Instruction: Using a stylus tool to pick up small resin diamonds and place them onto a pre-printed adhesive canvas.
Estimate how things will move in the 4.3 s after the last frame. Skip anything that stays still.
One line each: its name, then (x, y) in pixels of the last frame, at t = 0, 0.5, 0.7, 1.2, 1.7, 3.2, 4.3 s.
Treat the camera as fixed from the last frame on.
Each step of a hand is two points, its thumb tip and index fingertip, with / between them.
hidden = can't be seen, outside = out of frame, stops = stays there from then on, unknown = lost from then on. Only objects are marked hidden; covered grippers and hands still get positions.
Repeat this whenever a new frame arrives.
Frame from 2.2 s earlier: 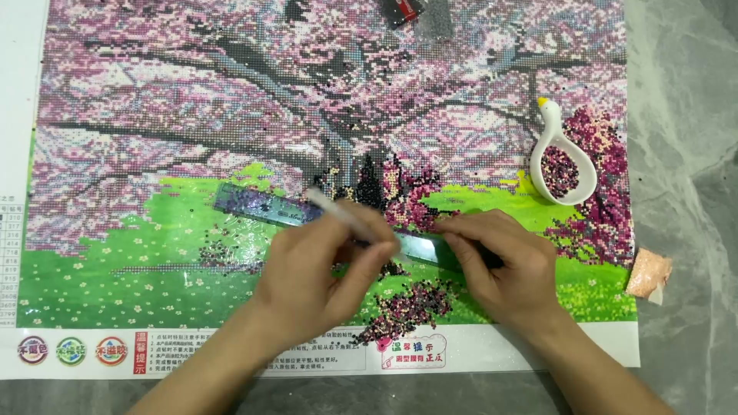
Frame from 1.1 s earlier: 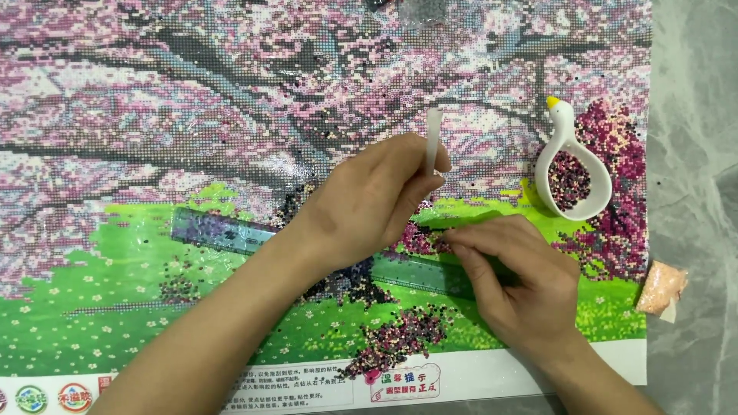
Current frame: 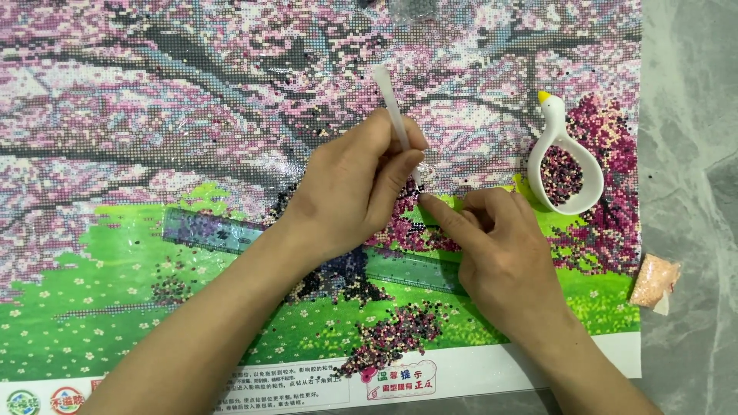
translucent white stylus pen: (398, 124) (420, 145) (426, 152) (420, 146) (401, 136) (355, 312) (324, 337)
left hand: (414, 156)/(415, 144) (426, 172)/(422, 165) (429, 173)/(423, 170) (429, 173)/(424, 167) (419, 162)/(417, 157) (409, 340)/(420, 316) (378, 348)/(375, 326)
right hand: (470, 220)/(427, 197) (473, 221)/(428, 197) (474, 218)/(437, 190) (467, 212)/(445, 187) (471, 214)/(442, 191) (461, 312)/(475, 276) (433, 362)/(450, 318)

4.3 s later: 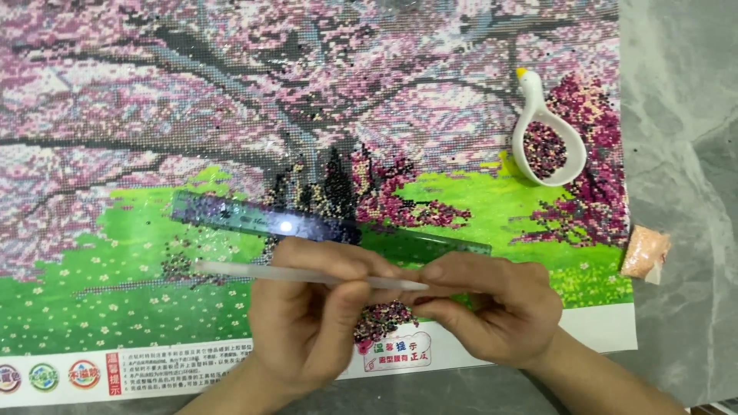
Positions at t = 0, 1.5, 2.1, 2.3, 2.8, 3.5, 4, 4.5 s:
translucent white stylus pen: (311, 277) (390, 283) (385, 276) (363, 255) (384, 273) (369, 257) (328, 221) (379, 271)
left hand: (360, 286)/(358, 269) (396, 279)/(391, 273) (396, 276)/(391, 273) (383, 272)/(382, 263) (395, 274)/(388, 272) (388, 274)/(385, 267) (353, 240)/(363, 235) (391, 272)/(387, 263)
right hand: (419, 315)/(433, 271) (520, 159)/(538, 156) (513, 161)/(534, 161) (486, 186)/(500, 192) (445, 210)/(461, 204) (446, 209)/(460, 204) (417, 253)/(421, 248) (418, 251)/(418, 245)

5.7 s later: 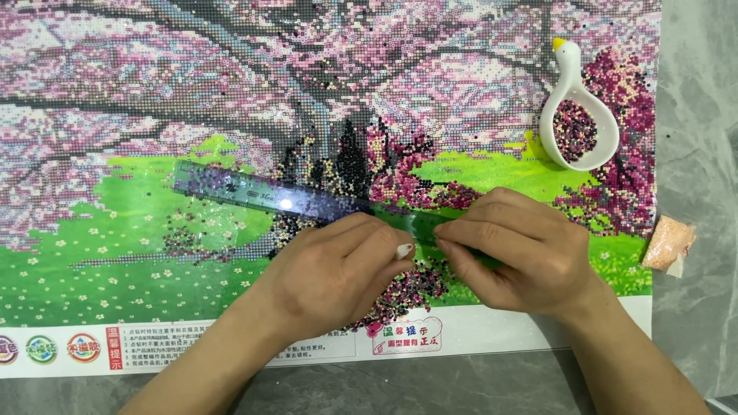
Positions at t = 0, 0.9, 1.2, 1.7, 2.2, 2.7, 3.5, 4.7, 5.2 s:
translucent white stylus pen: (405, 252) (344, 193) (376, 84) (418, 65) (434, 87) (447, 105) (492, 328) hidden hidden
transparent green ruler: (343, 209) (343, 209) (343, 209) (343, 209) (343, 209) (343, 209) (349, 219) (344, 163) (346, 135)
left hand: (410, 262)/(402, 249) (367, 216)/(376, 214) (410, 122)/(407, 121) (439, 101)/(435, 102) (455, 110)/(439, 116) (459, 135)/(446, 138) (408, 281)/(406, 219) (435, 196)/(448, 186) unknown
right hand: (438, 237)/(438, 230) (461, 208)/(453, 197) (494, 165)/(496, 150) (512, 143)/(506, 133) (514, 146)/(503, 134) (500, 199)/(499, 174) (607, 146)/(588, 137) (441, 181)/(450, 173) (440, 163)/(443, 145)

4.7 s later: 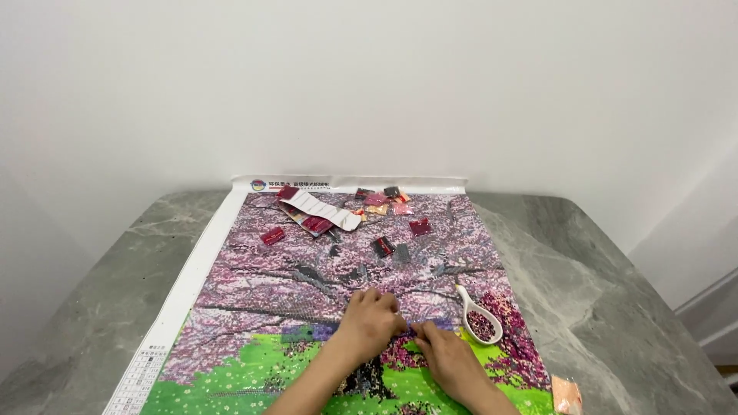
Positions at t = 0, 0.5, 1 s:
right hand: (415, 343)/(419, 341) (416, 341)/(418, 335) (409, 355)/(411, 357)

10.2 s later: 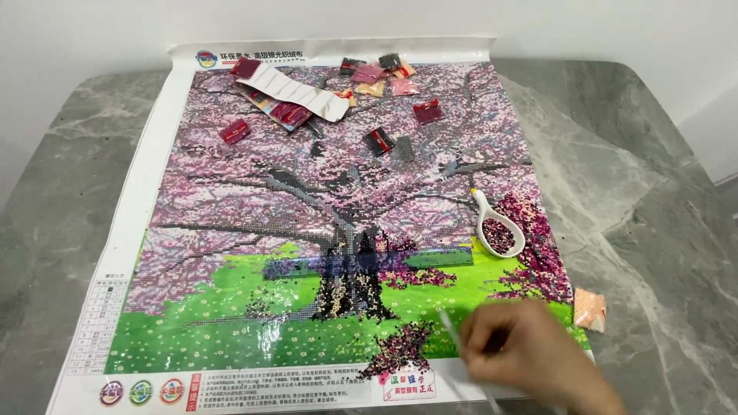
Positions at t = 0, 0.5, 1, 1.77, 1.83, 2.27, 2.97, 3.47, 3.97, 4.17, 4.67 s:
translucent white stylus pen: (467, 357) (403, 256) (328, 136) (315, 131) (318, 133) hidden hidden (326, 152) (331, 139) (331, 145) (333, 151)
right hand: (469, 363)/(478, 363) (407, 199)/(408, 208) (396, 140)/(384, 133) (400, 144)/(388, 135) (400, 141)/(389, 132) (263, 299)/(254, 301) (390, 190)/(386, 184) (434, 173)/(429, 157) (436, 166)/(437, 155) (434, 174)/(436, 161) (428, 171)/(432, 162)

